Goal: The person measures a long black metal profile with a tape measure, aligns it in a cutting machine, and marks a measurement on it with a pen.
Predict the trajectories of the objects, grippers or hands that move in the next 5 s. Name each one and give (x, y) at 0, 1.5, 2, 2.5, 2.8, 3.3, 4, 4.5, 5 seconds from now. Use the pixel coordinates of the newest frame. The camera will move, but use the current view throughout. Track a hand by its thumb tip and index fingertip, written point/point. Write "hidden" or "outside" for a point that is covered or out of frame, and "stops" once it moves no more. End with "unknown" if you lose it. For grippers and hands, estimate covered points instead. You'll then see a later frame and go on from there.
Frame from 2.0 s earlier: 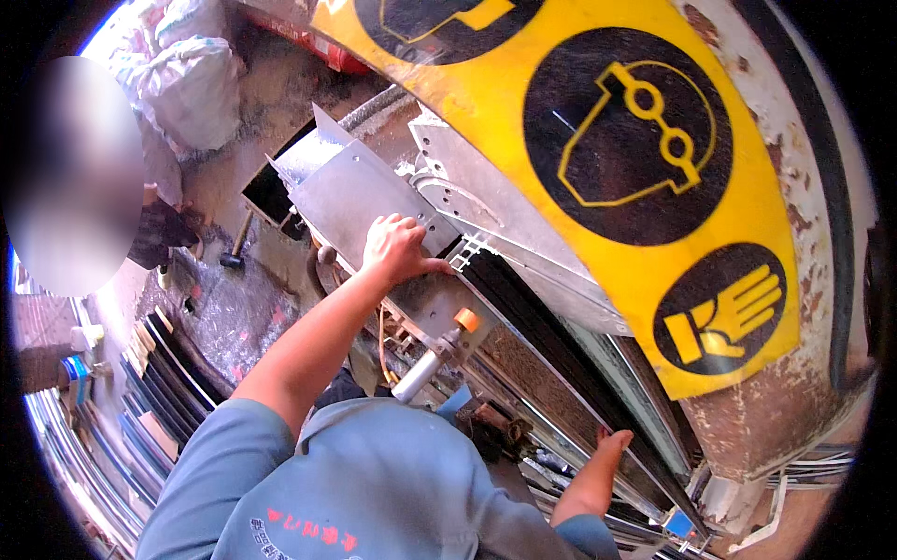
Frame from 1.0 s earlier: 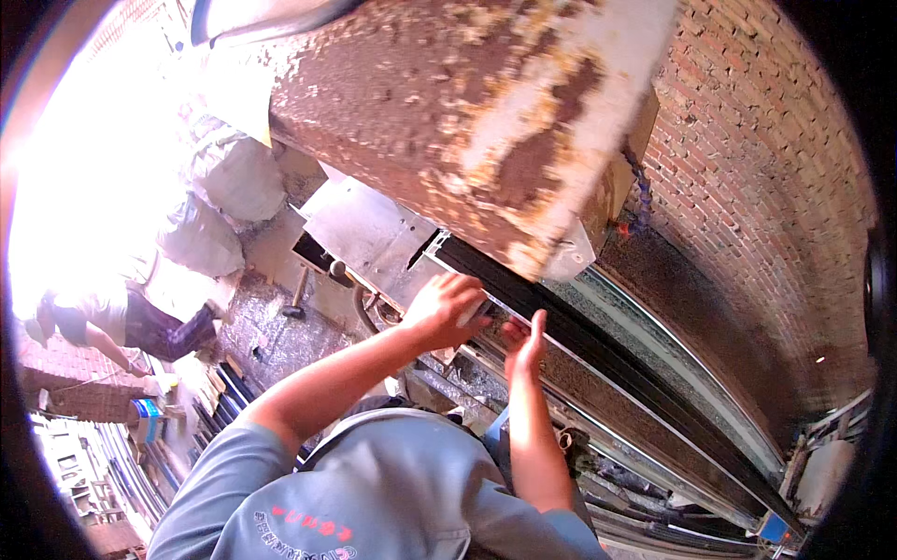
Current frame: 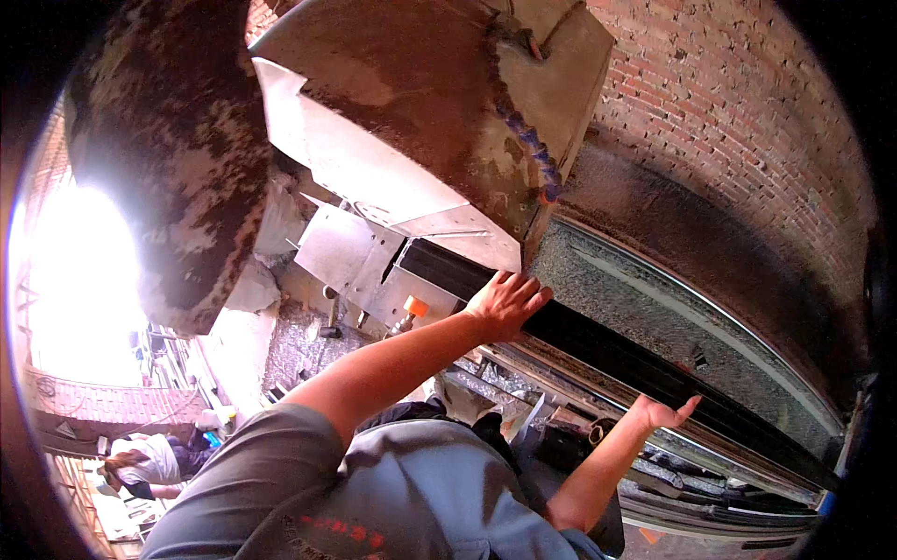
long black metal profile: (617, 357) (687, 383) (679, 364) (690, 373) (680, 362) (694, 388) (643, 367) (640, 366) (629, 359)
left hand: (523, 338)/(551, 289) (541, 339)/(547, 275) (535, 324)/(551, 268) (539, 324)/(551, 266) (538, 314)/(551, 263) (533, 330)/(545, 268) (559, 350)/(564, 292) stops
right hand: (698, 396)/(695, 370) outside (495, 548)/(495, 551) (473, 547)/(482, 543) (477, 551)/(483, 548) outside outside outside outside

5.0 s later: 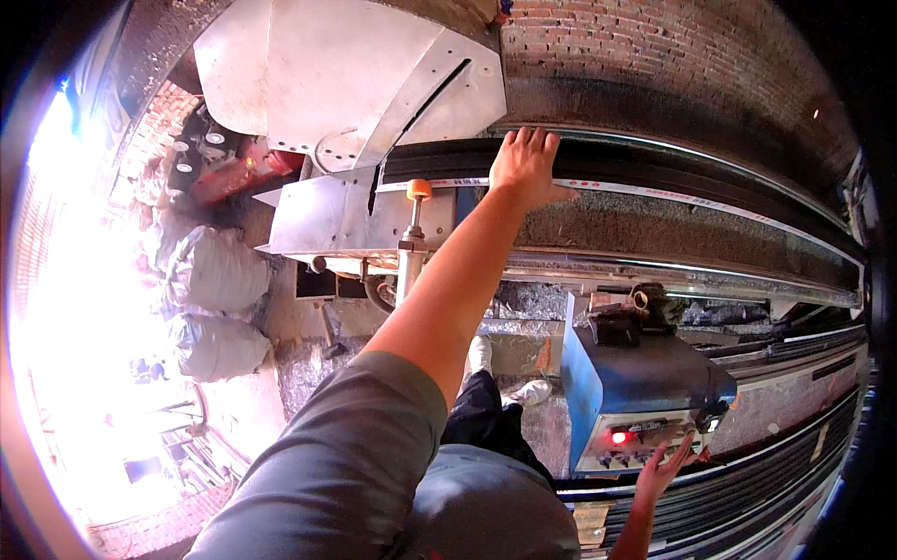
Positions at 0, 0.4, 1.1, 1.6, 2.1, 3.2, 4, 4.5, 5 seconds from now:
long black metal profile: (638, 171) (651, 164) (743, 195) stops
left hand: (574, 198)/(550, 134) (577, 195)/(553, 132) (403, 456)/(390, 448) (416, 488)/(414, 478) (392, 464)/(387, 456) (407, 484)/(401, 476) (400, 474)/(396, 464) (396, 485)/(393, 480) (393, 477)/(391, 469)
right hand: (666, 443)/(691, 433) (668, 452)/(691, 443) (657, 458)/(680, 450) (661, 445)/(684, 440) (655, 446)/(682, 440) (657, 442)/(684, 434) (659, 447)/(683, 439) (652, 449)/(675, 448) (686, 446)/(696, 445)

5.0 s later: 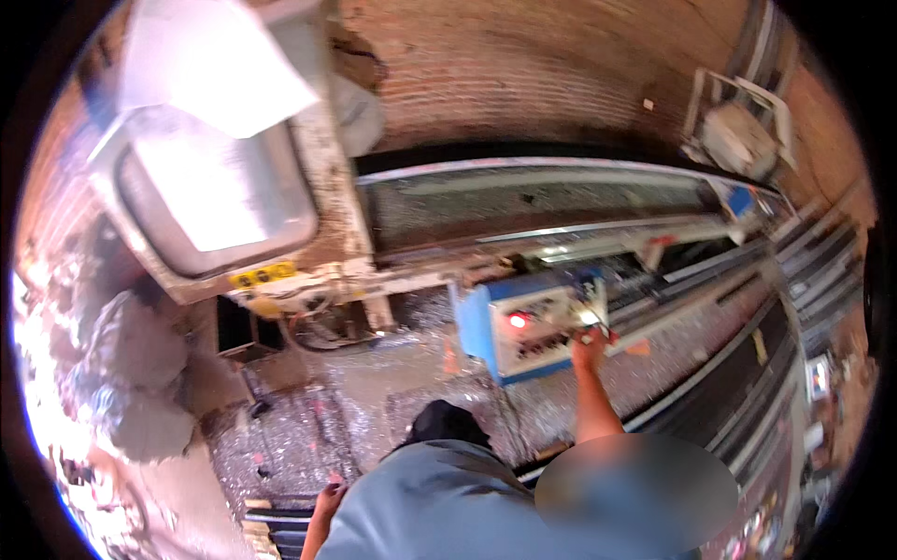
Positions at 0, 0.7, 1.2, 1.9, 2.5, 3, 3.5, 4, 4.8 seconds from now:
long black metal profile: (554, 154) (554, 154) (554, 154) (554, 154) (503, 184) (545, 160) (566, 149) (543, 163) (534, 154)
left hand: (346, 481)/(343, 479) (347, 491)/(345, 487) (353, 476)/(344, 474) (323, 422)/(317, 427) (298, 260)/(295, 254) (322, 189)/(323, 157) (322, 199)/(315, 179) (346, 218)/(343, 188) (420, 208)/(424, 204)
right hand: (589, 331)/(598, 328) (584, 317)/(598, 302) (580, 348)/(579, 340) (553, 175)/(570, 183) (554, 156)/(577, 175) (529, 155)/(556, 176) (539, 157)/(544, 162) (532, 174)/(530, 186) (523, 322)/(523, 336)

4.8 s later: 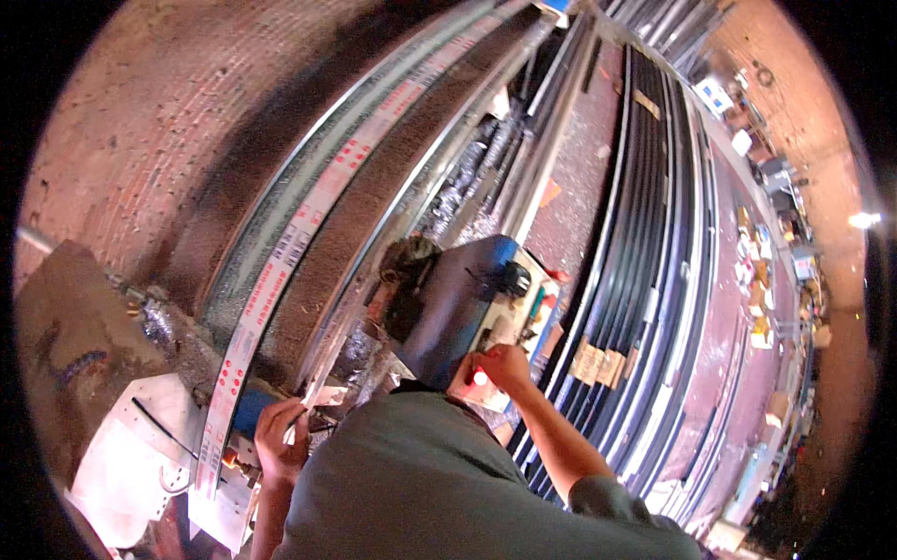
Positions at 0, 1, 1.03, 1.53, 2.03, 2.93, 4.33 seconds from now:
long black metal profile: (329, 185) (327, 216) (329, 215) (330, 217) (332, 216) (316, 104) (316, 104)
black marker pen: (482, 343) (361, 176) (353, 179) (355, 191) (361, 176) (313, 333) (455, 342)
left hand: (302, 416)/(300, 409) (218, 412)/(230, 418) (215, 412)/(227, 418) (220, 411)/(229, 415) (220, 411)/(229, 417) (288, 400)/(269, 393) (348, 466)/(350, 452)
right hand: (479, 358)/(488, 365) (334, 193)/(332, 188) (332, 192)/(331, 189) (330, 201)/(328, 197) (340, 187)/(336, 185) (296, 352)/(291, 344) (441, 357)/(455, 374)

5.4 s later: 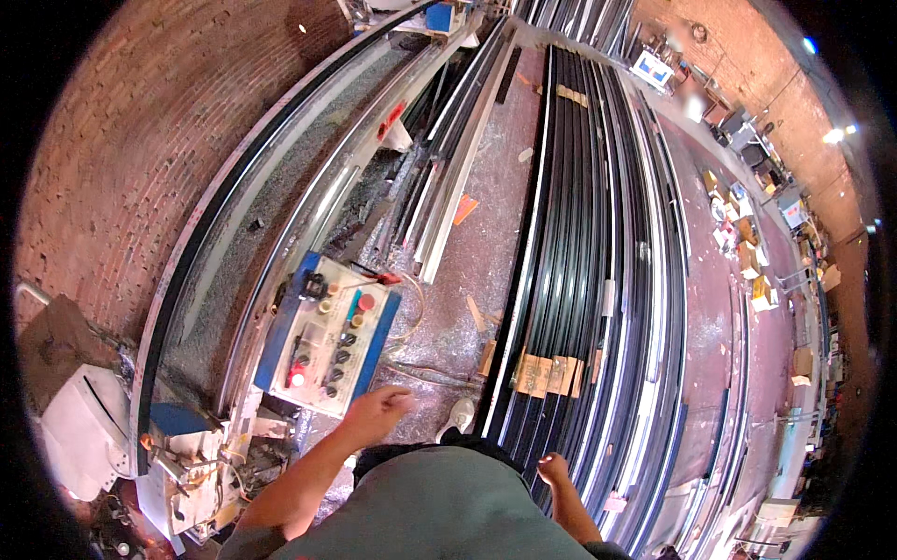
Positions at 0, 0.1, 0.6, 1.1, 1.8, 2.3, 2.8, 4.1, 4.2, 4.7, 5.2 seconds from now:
long black metal profile: (231, 182) (231, 182) (231, 182) (231, 182) (370, 29) (388, 35) (394, 24) (545, 18) (552, 22) (578, 30) (617, 29)
left hand: (409, 406)/(406, 396) (463, 387)/(458, 377) (474, 262)/(471, 265) (441, 117)/(438, 119) (340, 81)/(318, 66) (317, 108)/(300, 106) (319, 99)/(298, 105) (542, 28)/(534, 28) (546, 33)/(541, 34) (568, 33)/(565, 32) (615, 25)/(608, 25)
right hand: (541, 463)/(542, 463) (564, 452)/(566, 451) (569, 338)/(572, 342) (579, 263)/(581, 267) (452, 70)/(453, 74) (397, 31)/(394, 45) (395, 21)/(389, 24) (539, 20)/(531, 24) (545, 23)/(536, 29) (573, 27)/(567, 29) (613, 25)/(604, 27)

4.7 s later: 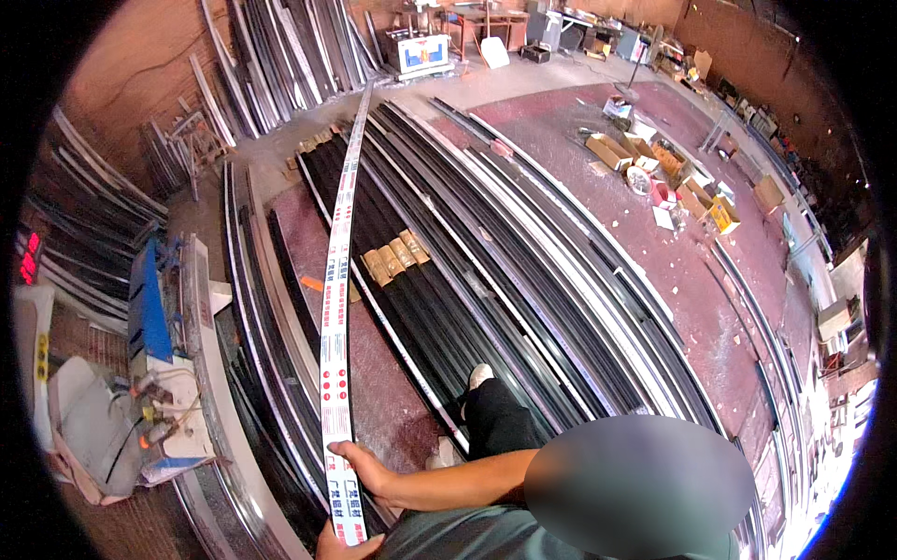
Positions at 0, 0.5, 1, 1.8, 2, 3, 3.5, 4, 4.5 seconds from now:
long black metal profile: (335, 392) (413, 163) (414, 87) (523, 72) (537, 89) (543, 44) (563, 41) (560, 40) (556, 32)
left hand: (377, 537)/(361, 519) (415, 336)/(384, 322) (397, 193)/(378, 197) (510, 139)/(498, 143) (507, 164)/(496, 167) (514, 83)/(508, 82) (540, 61)/(535, 62) (539, 58)/(535, 62) (536, 42)/(533, 48)
right hand: (335, 445)/(329, 456) (379, 239)/(365, 270) (393, 136)/(382, 163) (511, 92)/(500, 102) (534, 91)/(524, 109) (532, 64)/(531, 73) (550, 54)/(555, 66) (550, 48)/(558, 59) (546, 44)/(554, 53)

